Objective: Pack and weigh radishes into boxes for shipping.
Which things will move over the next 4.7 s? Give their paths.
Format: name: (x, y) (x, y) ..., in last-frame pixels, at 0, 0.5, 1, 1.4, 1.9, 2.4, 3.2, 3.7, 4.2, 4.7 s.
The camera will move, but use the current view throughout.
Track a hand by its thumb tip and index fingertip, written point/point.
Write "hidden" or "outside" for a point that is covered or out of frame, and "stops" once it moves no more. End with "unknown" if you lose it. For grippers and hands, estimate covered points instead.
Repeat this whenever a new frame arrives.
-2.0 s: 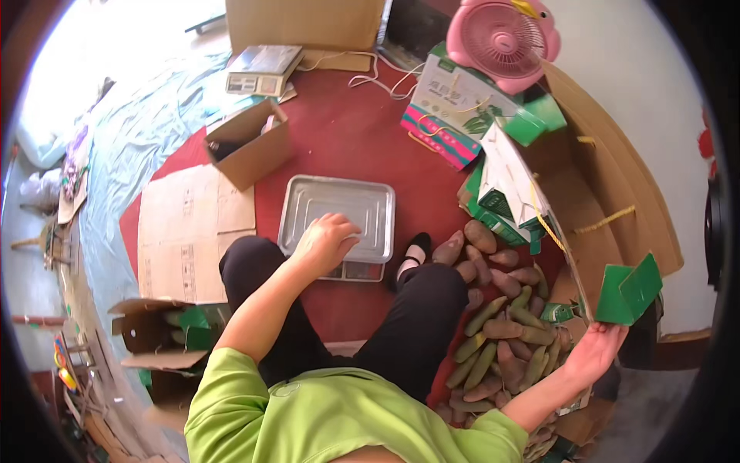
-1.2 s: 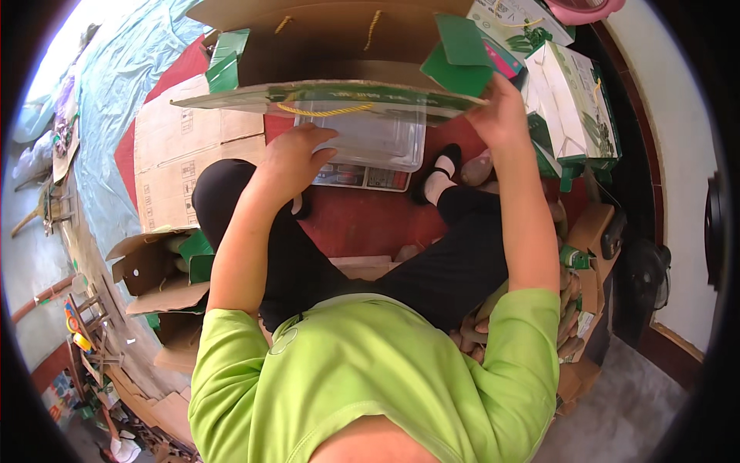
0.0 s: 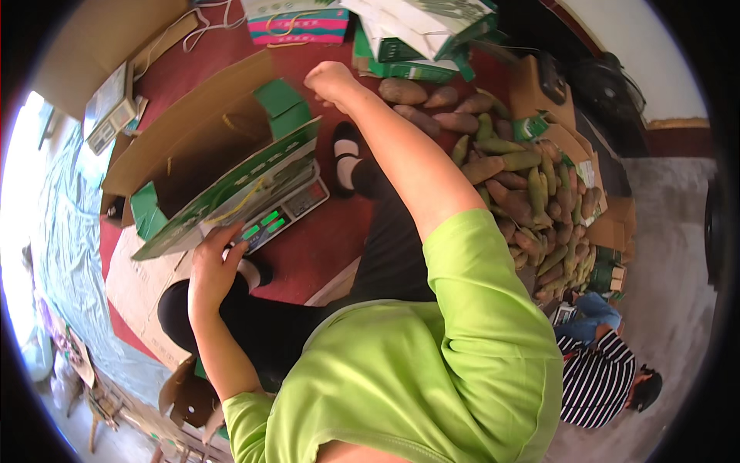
long green radish: (538, 191) (538, 191) (538, 191) (538, 191) (538, 191) (538, 191) (541, 187) (534, 199) (531, 180) (260, 111)
left hand: (243, 245)/(240, 223) (254, 235)/(257, 218) (377, 424)/(363, 413) (475, 427)/(467, 430) outside (214, 220)/(199, 186) (192, 211)/(187, 180) (209, 217)/(212, 203) (218, 218)/(221, 207) (222, 219)/(225, 207)
right hand: (309, 82)/(308, 85) (500, 140)/(506, 136) (400, 244)/(399, 241) (414, 249)/(413, 245) (413, 251)/(412, 247) (482, 217)/(485, 214) (532, 207)/(541, 216) (538, 222)/(533, 228) (545, 213)/(543, 212) (317, 87)/(316, 66)

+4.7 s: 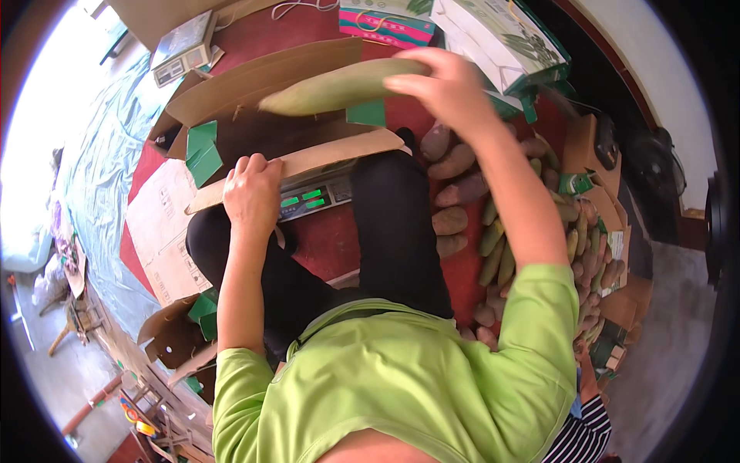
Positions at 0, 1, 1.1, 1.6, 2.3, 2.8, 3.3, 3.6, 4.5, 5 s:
green and white cardboard gift box with yellow handles: (283, 122) (296, 116) (301, 117) (306, 123) (304, 122) (299, 121) (299, 117) (288, 117) (280, 119) (300, 114)
dull green radish: (515, 299) (515, 299) (515, 299) (515, 299) (517, 299) (507, 299) (495, 238) (498, 140) hidden hidden
left hand: (271, 175)/(277, 165) (260, 176)/(271, 160) (259, 176)/(268, 160) (249, 174)/(259, 157) (245, 170)/(254, 156) (243, 175)/(254, 157) (253, 179)/(264, 160) (265, 183)/(275, 166) (262, 178)/(273, 161) (256, 176)/(265, 158)
right hand: (398, 83)/(401, 65) (458, 188)/(456, 184) (467, 229)/(463, 230) (483, 305)/(485, 304) (488, 297)/(492, 305) (474, 297)/(476, 300) (457, 254)/(456, 247) (474, 201)/(480, 170) (307, 106)/(304, 93) (501, 230)/(507, 227)

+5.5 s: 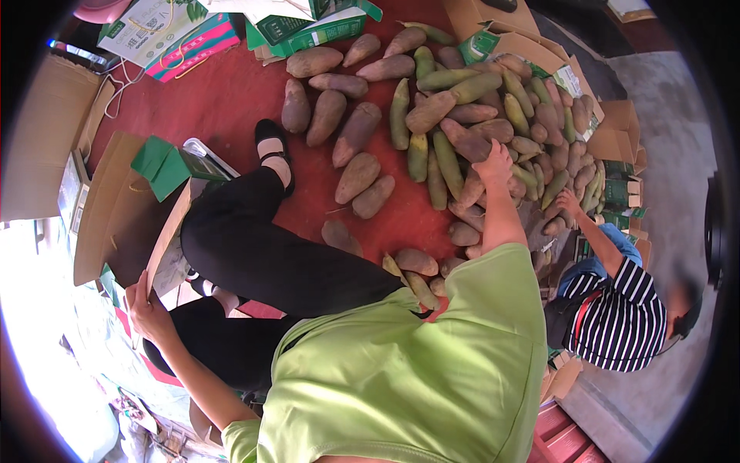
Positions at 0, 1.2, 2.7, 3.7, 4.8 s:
plump green radish: (447, 162) (447, 162) (412, 164) (167, 134) hidden
tapered reddish radish: (466, 140) (393, 234) (378, 239) stops
right hand: (477, 166)/(495, 141) (386, 258)/(403, 248) (416, 172)/(428, 152) (197, 129)/(180, 92) (462, 117)/(467, 107)

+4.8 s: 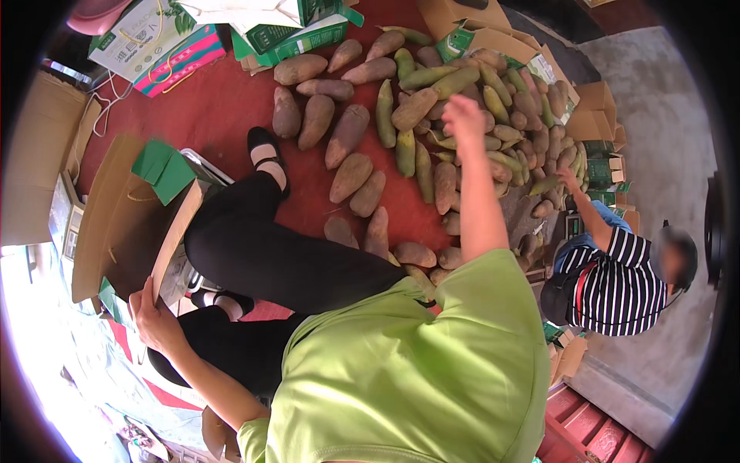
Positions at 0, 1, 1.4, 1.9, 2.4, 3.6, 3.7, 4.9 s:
green and white cardboard gift box with yellow handles: (139, 226) (145, 225) (144, 224) (143, 222) (140, 232) (134, 251) (132, 251) (141, 229)
slender dark green radish: (424, 174) (424, 174) (424, 174) (424, 174) (421, 173) (182, 148) (168, 164) hidden
reddish-brown radish: (445, 186) (445, 185) (438, 195) (407, 226) stops
left hand: (154, 297)/(148, 278) (151, 304)/(144, 285) (148, 303)/(142, 285) (149, 306)/(142, 286) (157, 312)/(148, 290) (162, 293)/(156, 280) (162, 293)/(156, 280) (159, 298)/(151, 274)
right hand: (448, 109)/(452, 100) (435, 187)/(458, 170) (431, 195)/(457, 185) (423, 212)/(441, 201) (410, 195)/(423, 192) (239, 148)/(210, 120) (222, 158)/(193, 131) (388, 186)/(389, 181)

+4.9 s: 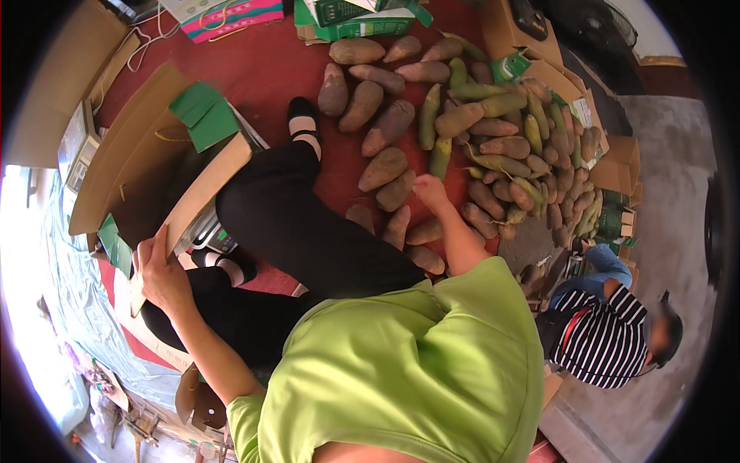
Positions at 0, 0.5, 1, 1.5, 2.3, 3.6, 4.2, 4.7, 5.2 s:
green and white cardboard gift box with yellow handles: (162, 174) (168, 171) (169, 171) (165, 181) (152, 189) (157, 177) (162, 176) (152, 193) (147, 194)
green radish with yellow tip: (439, 159) (439, 159) (436, 154) (428, 165) (275, 84) hidden hidden hidden hidden
curved green radish: (429, 117) (429, 117) (429, 117) (429, 117) (429, 117) (429, 117) (438, 116) (429, 118) (418, 147)
left hand: (166, 251)/(163, 224) (162, 255)/(159, 230) (160, 262)/(155, 238) (165, 266)/(163, 236) stops
right hand: (414, 185)/(415, 181) (430, 187)/(445, 181) (423, 176)/(443, 173) (419, 179)/(429, 180) (333, 117)/(316, 90) (414, 146)/(414, 141) (417, 145)/(428, 142) (413, 131)/(419, 134) (428, 158)/(424, 158)

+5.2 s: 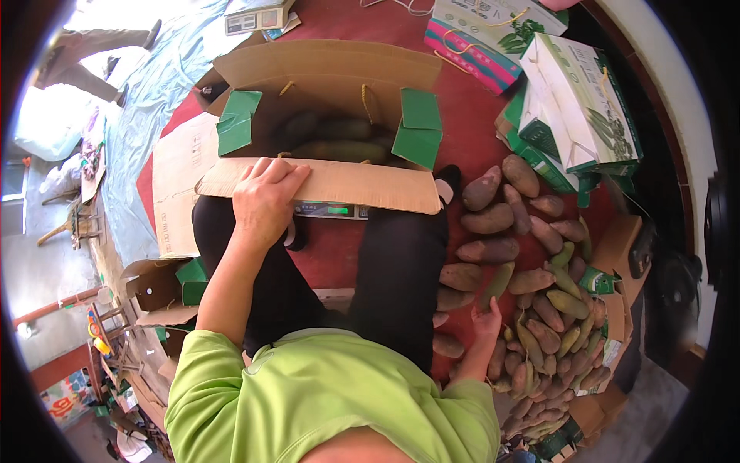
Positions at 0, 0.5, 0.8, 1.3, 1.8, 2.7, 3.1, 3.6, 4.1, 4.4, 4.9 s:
green and white cardboard gift box with yellow handles: (324, 125) (318, 122) (334, 121) (336, 119) (335, 117) (337, 120) stops
curved green radish: (497, 286) (516, 201) (381, 134) hidden hidden hidden hidden hidden hidden hidden hidden
left hand: (292, 188)/(305, 169) (294, 184)/(305, 170) (290, 182)/(305, 167) (284, 179)/(304, 161) (283, 168)/(302, 154) (281, 169)/(301, 154) (280, 166)/(299, 152) (277, 170)/(297, 154) (273, 167)/(295, 150) (277, 168)/(299, 151) (269, 172)/(287, 154)
right hand: (495, 298)/(491, 295) (538, 267)/(526, 235) (431, 155)/(421, 146) (473, 251)/(474, 246) (413, 341)/(414, 342) (416, 331)/(418, 326) (416, 334)/(418, 329) (411, 299)/(416, 287) (408, 304)/(414, 295) (430, 309)/(434, 304) (499, 306)/(508, 303)

